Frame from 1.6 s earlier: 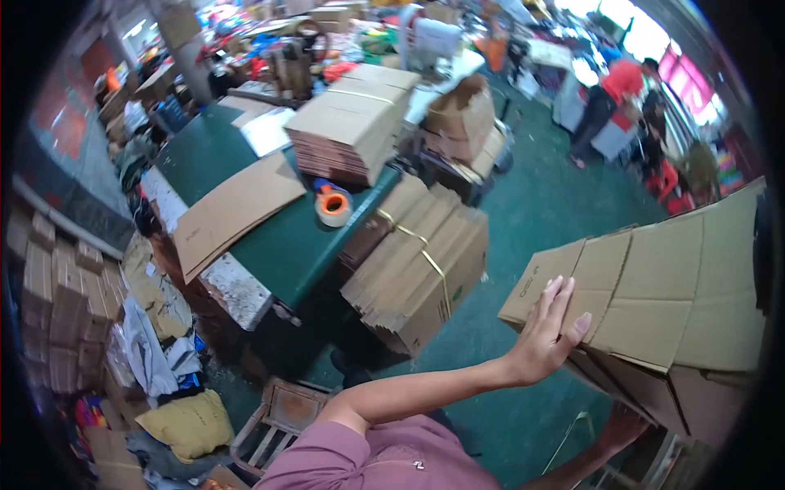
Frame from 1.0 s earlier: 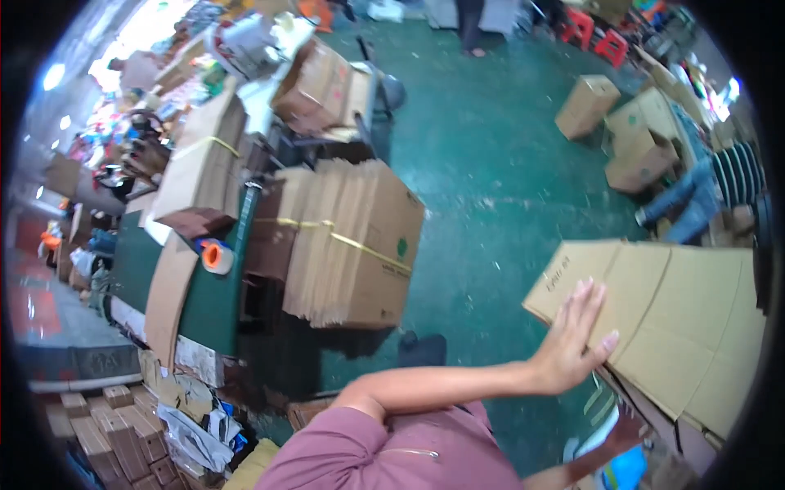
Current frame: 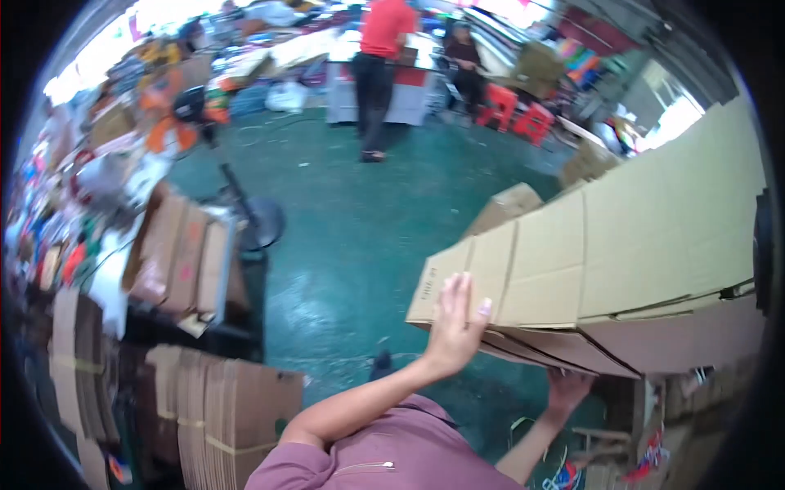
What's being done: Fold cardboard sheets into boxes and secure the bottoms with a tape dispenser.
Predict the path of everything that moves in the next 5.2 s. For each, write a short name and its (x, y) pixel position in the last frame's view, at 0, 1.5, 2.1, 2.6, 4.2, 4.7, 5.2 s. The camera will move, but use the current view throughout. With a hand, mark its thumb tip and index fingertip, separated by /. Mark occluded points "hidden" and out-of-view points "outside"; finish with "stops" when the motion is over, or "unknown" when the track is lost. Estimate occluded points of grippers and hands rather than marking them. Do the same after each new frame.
stack of nested cardboard boxes: (601, 276) (581, 488) outside (658, 487) hidden hidden hidden
left hand: (495, 311)/(475, 277) (589, 371)/(593, 368) (618, 459)/(616, 458) (644, 455)/(643, 452) (516, 477)/(510, 479) outside outside
right hand: (599, 373)/(587, 355) outside outside outside (575, 457)/(572, 459) (502, 427)/(498, 427) (397, 403)/(403, 404)

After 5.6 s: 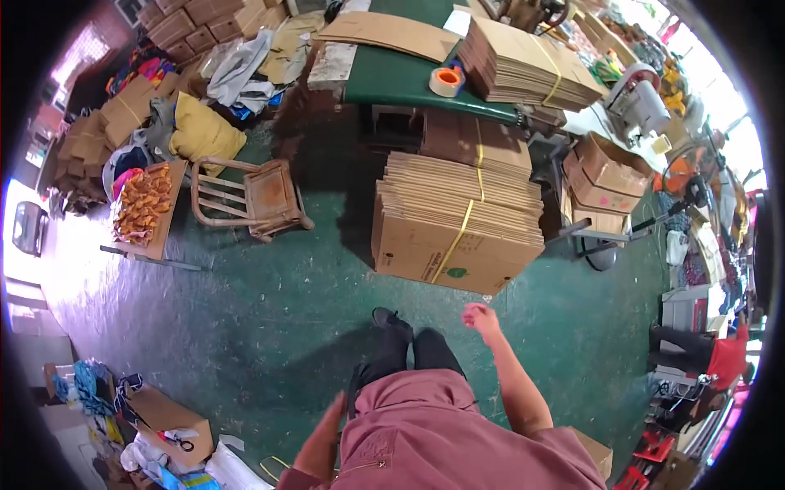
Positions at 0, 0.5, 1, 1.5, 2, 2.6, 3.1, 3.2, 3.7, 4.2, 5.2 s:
AP-200 cardboard box sheet: (390, 36) (390, 36) (390, 36) (390, 36) (378, 34) (363, 31) (372, 38) stops
orange and blue tape dispenser: (448, 80) (448, 80) (448, 80) (448, 80) (448, 80) (448, 80) (448, 80) (438, 78) (402, 70) (373, 53) (371, 53)
left hand: (339, 399)/(343, 401) (267, 263)/(272, 263) (267, 164)/(269, 172) (311, 53)/(315, 57) (320, 49)/(314, 53) (284, 46)/(287, 51) (296, 53)/(297, 56) (295, 53)/(294, 55) (361, 42)/(373, 46) (356, 37)/(360, 46) (359, 33)/(362, 43)
right hand: (468, 306)/(463, 306) (374, 239)/(374, 245) (362, 169)/(362, 176) (395, 117)/(398, 118) (419, 59)/(438, 55) (404, 57)/(424, 65) (435, 58)/(444, 52) (449, 77)/(462, 72) (397, 70)/(400, 71) (363, 56)/(369, 61) (364, 60)/(369, 67)

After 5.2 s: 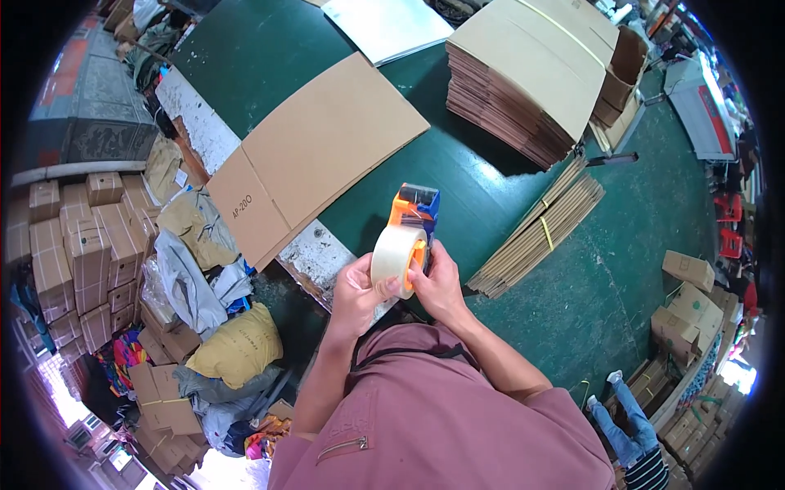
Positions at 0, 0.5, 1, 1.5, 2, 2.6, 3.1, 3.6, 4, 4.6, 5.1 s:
AP-200 cardboard box sheet: (316, 156) (316, 156) (316, 156) (318, 154) (317, 151) (313, 135) (278, 139) (303, 240) (314, 260) (340, 298) (352, 274)
orange and blue tape dispenser: (406, 240) (404, 241) (476, 210) (498, 194) stops
left hand: (398, 273)/(402, 262) (392, 252)/(398, 253) (345, 238)/(322, 219) (302, 237)/(271, 203) (295, 238)/(285, 216) (274, 231)/(259, 198) (213, 210)/(209, 200) (239, 364)/(239, 365) (242, 350)/(243, 349) (266, 311)/(246, 284) (271, 323)/(257, 286)
right hand: (409, 258)/(419, 254) (404, 257)/(414, 254) (492, 217)/(501, 216) (517, 197)/(536, 180) (464, 212)/(467, 190) (478, 280)/(479, 267) (477, 269)/(476, 257) (406, 249)/(425, 204) (362, 229)/(349, 180) (437, 333)/(444, 261) (377, 338)/(410, 316)

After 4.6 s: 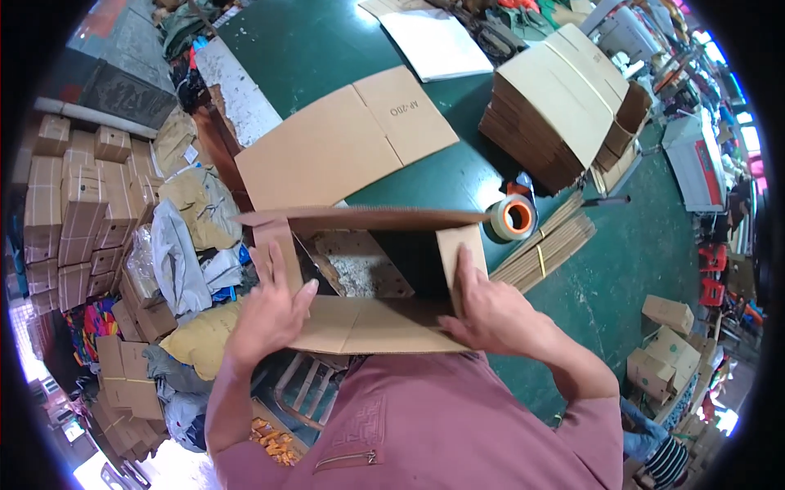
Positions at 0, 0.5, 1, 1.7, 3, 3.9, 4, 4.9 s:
AP-200 cardboard box sheet: (368, 279) (378, 261) (365, 263) (383, 261) (401, 280) (352, 272) (358, 267) (367, 272)
orange and blue tape dispenser: (514, 211) (514, 211) (514, 211) (514, 211) (514, 211) (514, 211) (512, 211) (477, 215)
left hand: (293, 280)/(272, 252) (298, 292)/(287, 254) (344, 283)/(328, 251) (307, 244)/(288, 218) (343, 306)/(317, 258) (358, 296)/(335, 253) (355, 297)/(332, 254) (355, 292)/(331, 248)
right hand: (464, 316)/(475, 251) (406, 318)/(432, 304) (421, 270)/(435, 224) (452, 274)/(503, 237) (446, 289)/(481, 253) (376, 183)/(383, 180) (426, 163)/(429, 158) (482, 236)/(495, 185)

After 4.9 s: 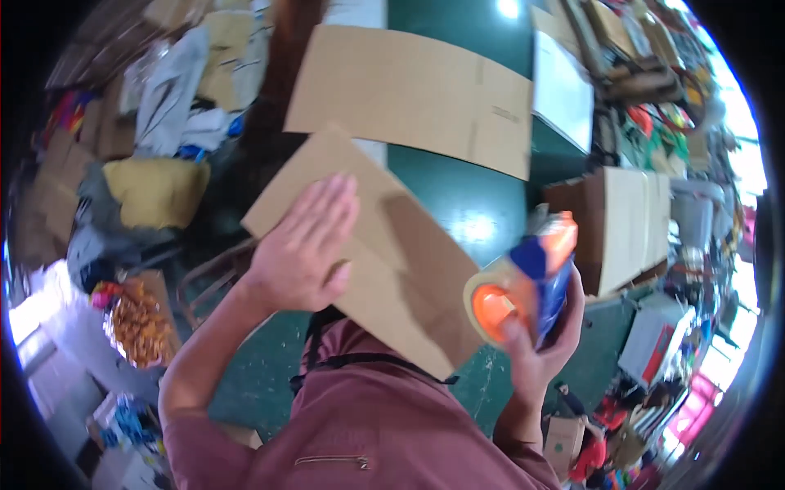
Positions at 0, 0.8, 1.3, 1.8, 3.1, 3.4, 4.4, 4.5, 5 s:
AP-200 cardboard box sheet: (374, 257) (367, 205) (340, 242) (348, 251) (388, 243) (360, 222) (270, 212) (281, 165) (434, 54)
AP-200 cardboard box sheet: (415, 98) (415, 98) (415, 98) (415, 98) (415, 98) (415, 98) (473, 52) (592, 37) (744, 232)
orange and blue tape dispenser: (521, 284) (412, 283) (367, 251) (358, 239) (512, 257) stops
left hand: (340, 264)/(347, 200) (371, 223)/(371, 245) (294, 153)/(291, 163) (301, 171)/(305, 158) (237, 179)/(246, 174) (151, 217)/(192, 207) (154, 228)/(157, 217) (159, 200)/(162, 189) outside
right hand: (516, 309)/(555, 269) (405, 341)/(431, 269) (378, 293)/(368, 212) (364, 273)/(353, 202) (505, 276)/(517, 260) (515, 269)/(508, 252) (586, 161)/(591, 160) (653, 226)/(658, 225) (612, 449)/(626, 438)

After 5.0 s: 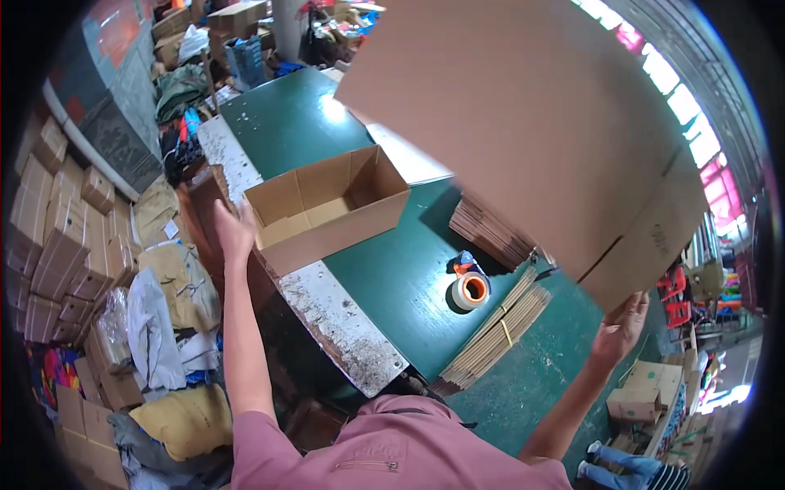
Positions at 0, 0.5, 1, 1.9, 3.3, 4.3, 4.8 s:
AP-200 cardboard box sheet: (540, 129) (395, 297) (372, 324) (373, 365) (370, 355) (359, 355) (362, 354)
left hand: (240, 205)/(228, 204) (276, 328)/(263, 304) (296, 385)/(291, 381) (300, 349)/(277, 324) (334, 358)/(331, 335) (351, 371)/(315, 331) (345, 368)/(315, 328)
right hand: (637, 302)/(640, 287) (519, 293)/(519, 276) (406, 308)/(413, 270) (446, 373)/(450, 333) (434, 347)/(464, 304) (380, 304)/(391, 276) (479, 295)/(489, 278)

